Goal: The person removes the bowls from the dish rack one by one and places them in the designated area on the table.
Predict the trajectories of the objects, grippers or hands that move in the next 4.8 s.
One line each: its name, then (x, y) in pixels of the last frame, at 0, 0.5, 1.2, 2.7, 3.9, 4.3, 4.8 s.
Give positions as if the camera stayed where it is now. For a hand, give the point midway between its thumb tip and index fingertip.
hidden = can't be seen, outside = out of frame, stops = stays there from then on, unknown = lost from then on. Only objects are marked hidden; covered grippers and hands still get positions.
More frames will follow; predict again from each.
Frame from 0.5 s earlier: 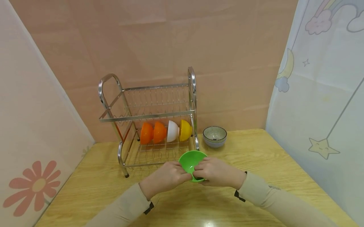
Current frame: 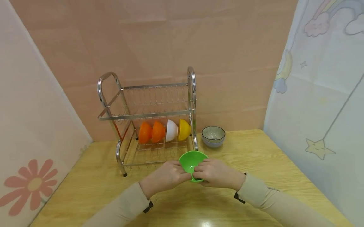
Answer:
green plastic bowl: (193, 166) (193, 166) (195, 164) (196, 165) (215, 160) stops
left hand: (191, 182) (191, 180) (192, 180) (175, 190) (177, 190) stops
right hand: (201, 183) (201, 182) (202, 180) (204, 182) (215, 170) (210, 169) (211, 169)

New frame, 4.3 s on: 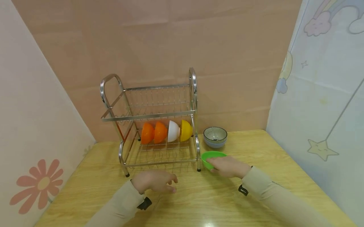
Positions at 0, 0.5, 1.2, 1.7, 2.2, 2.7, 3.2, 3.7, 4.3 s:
right hand: (212, 170) (213, 169) (214, 173) (213, 172) (214, 170) (214, 170) (221, 155) (238, 152) (238, 157)

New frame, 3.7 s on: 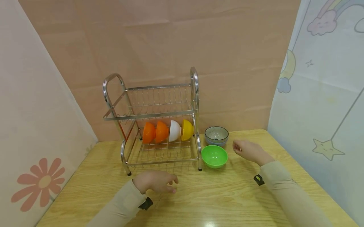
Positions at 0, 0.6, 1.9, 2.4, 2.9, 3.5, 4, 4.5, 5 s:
yellow plastic bowl: (188, 130) (188, 130) (188, 130) (188, 130) (187, 130) (183, 129) (183, 136) (187, 152) (196, 157)
left hand: (179, 192) (182, 188) (187, 132) (189, 135) (189, 133) (185, 131) (183, 138) (188, 162) (196, 174)

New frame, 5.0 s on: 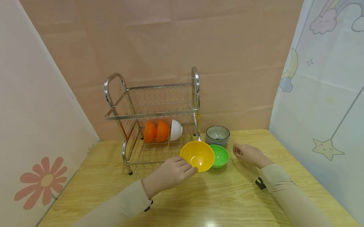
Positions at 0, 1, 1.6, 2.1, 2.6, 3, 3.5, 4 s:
yellow plastic bowl: (197, 156) (198, 167) stops
left hand: (197, 173) (195, 182) (196, 180) stops
right hand: (239, 155) (233, 148) (203, 169) (203, 178) (204, 181) stops

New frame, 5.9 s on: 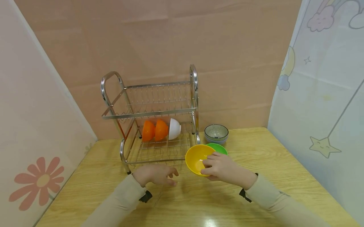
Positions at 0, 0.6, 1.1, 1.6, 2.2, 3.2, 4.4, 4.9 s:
yellow plastic bowl: (201, 160) (218, 141) (220, 148) (215, 152) stops
right hand: (209, 177) (223, 157) (223, 160) (219, 163) (218, 164) (219, 166) stops

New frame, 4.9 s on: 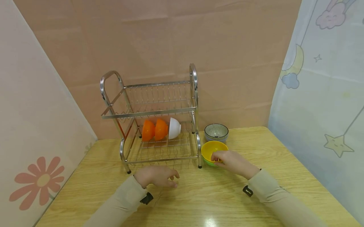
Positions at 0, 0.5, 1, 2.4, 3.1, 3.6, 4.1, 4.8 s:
left hand: (181, 186) (181, 186) (181, 186) (181, 185) (180, 183) (176, 153) (171, 128) (170, 121)
right hand: (217, 166) (217, 167) (219, 159) (237, 155) stops

